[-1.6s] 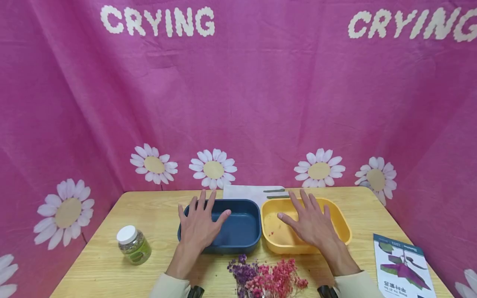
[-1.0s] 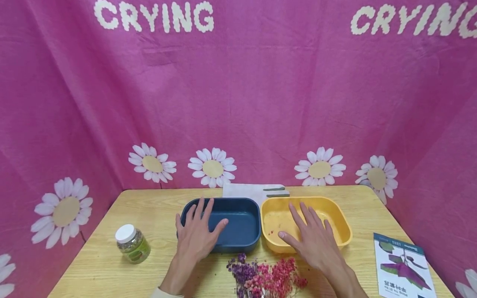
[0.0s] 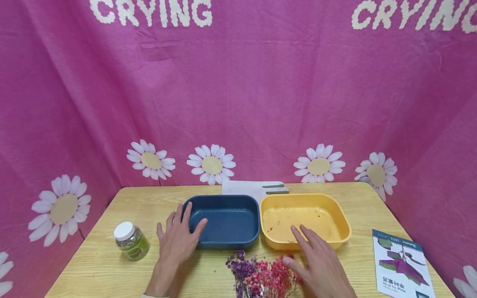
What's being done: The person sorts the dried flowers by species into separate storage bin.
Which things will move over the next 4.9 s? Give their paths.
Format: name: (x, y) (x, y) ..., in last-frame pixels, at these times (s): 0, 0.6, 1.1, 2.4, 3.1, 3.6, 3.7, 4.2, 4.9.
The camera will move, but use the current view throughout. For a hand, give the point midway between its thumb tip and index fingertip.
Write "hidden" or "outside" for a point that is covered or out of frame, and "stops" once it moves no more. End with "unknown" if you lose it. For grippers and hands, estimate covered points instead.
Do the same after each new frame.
pink dried flower sprig: (262, 276) (262, 276) (262, 276) (268, 274) (270, 274) (270, 274) (270, 275) (275, 272) (278, 269)
right hand: (287, 236) (284, 262) (281, 285) (282, 297) (286, 290) outside outside (289, 294) (290, 291)

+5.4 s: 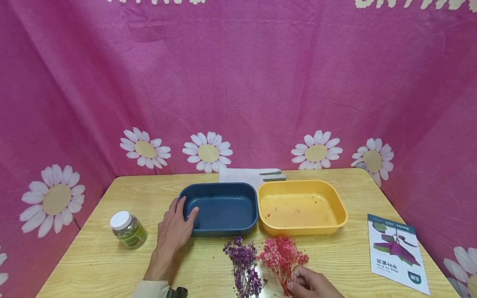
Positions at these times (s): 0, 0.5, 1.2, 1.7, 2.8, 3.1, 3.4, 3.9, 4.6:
pink dried flower sprig: (277, 258) (277, 265) (286, 265) (286, 249) (271, 203) (259, 195) (251, 188) (232, 187) (217, 194)
right hand: (289, 279) (289, 270) (290, 278) (288, 268) (271, 224) (260, 215) (252, 207) (235, 202) (226, 209)

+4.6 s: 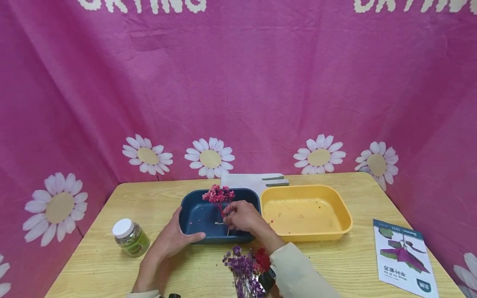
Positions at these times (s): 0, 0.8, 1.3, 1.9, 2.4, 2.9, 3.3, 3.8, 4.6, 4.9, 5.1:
pink dried flower sprig: (219, 199) (205, 217) stops
pink dried flower sprig: (279, 269) (279, 269) (279, 269) (279, 269) (279, 269) (279, 269) (279, 269) (279, 268) (290, 257) (293, 253) (300, 258)
right hand: (228, 215) (228, 215) (236, 212) (252, 226) (272, 245) (285, 262) (289, 273) (290, 278) (290, 271) stops

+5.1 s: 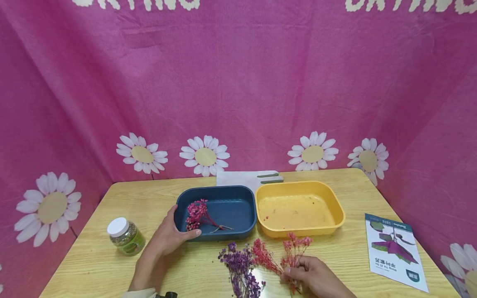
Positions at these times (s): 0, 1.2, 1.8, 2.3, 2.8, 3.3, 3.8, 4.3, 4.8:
pink dried flower sprig: (294, 252) (290, 232) (274, 210) (252, 197) (237, 192) (227, 193) (219, 199) (214, 210) (213, 213)
right hand: (285, 265) (283, 245) (268, 226) (252, 212) (239, 205) (232, 203) (227, 207) (224, 212) (227, 207)

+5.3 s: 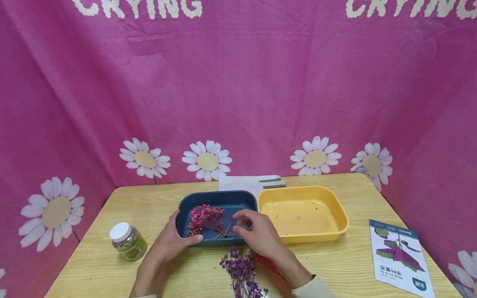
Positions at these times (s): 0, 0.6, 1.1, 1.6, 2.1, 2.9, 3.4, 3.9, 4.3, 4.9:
pink dried flower sprig: (266, 262) (266, 262) (266, 262) (266, 262) (267, 259) (267, 258) (268, 256) (266, 247) (265, 243) (259, 230)
right hand: (236, 219) (251, 235) (263, 246) (271, 254) (278, 264) (281, 268) (280, 266) (277, 262) (275, 258) (270, 246)

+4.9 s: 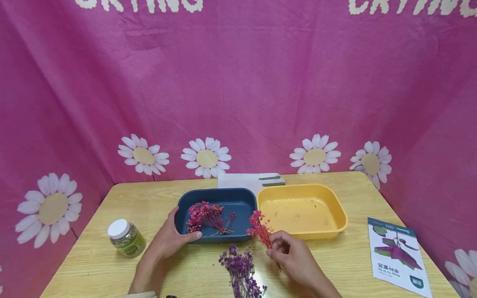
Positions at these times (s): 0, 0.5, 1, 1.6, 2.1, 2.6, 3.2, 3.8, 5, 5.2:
pink dried flower sprig: (260, 228) (246, 213) (234, 204) (229, 196) (223, 194) (221, 200) (218, 206) (221, 206) stops
right hand: (269, 244) (258, 228) (245, 217) (240, 206) (233, 203) (231, 206) (230, 210) (231, 208) (258, 224) (265, 227)

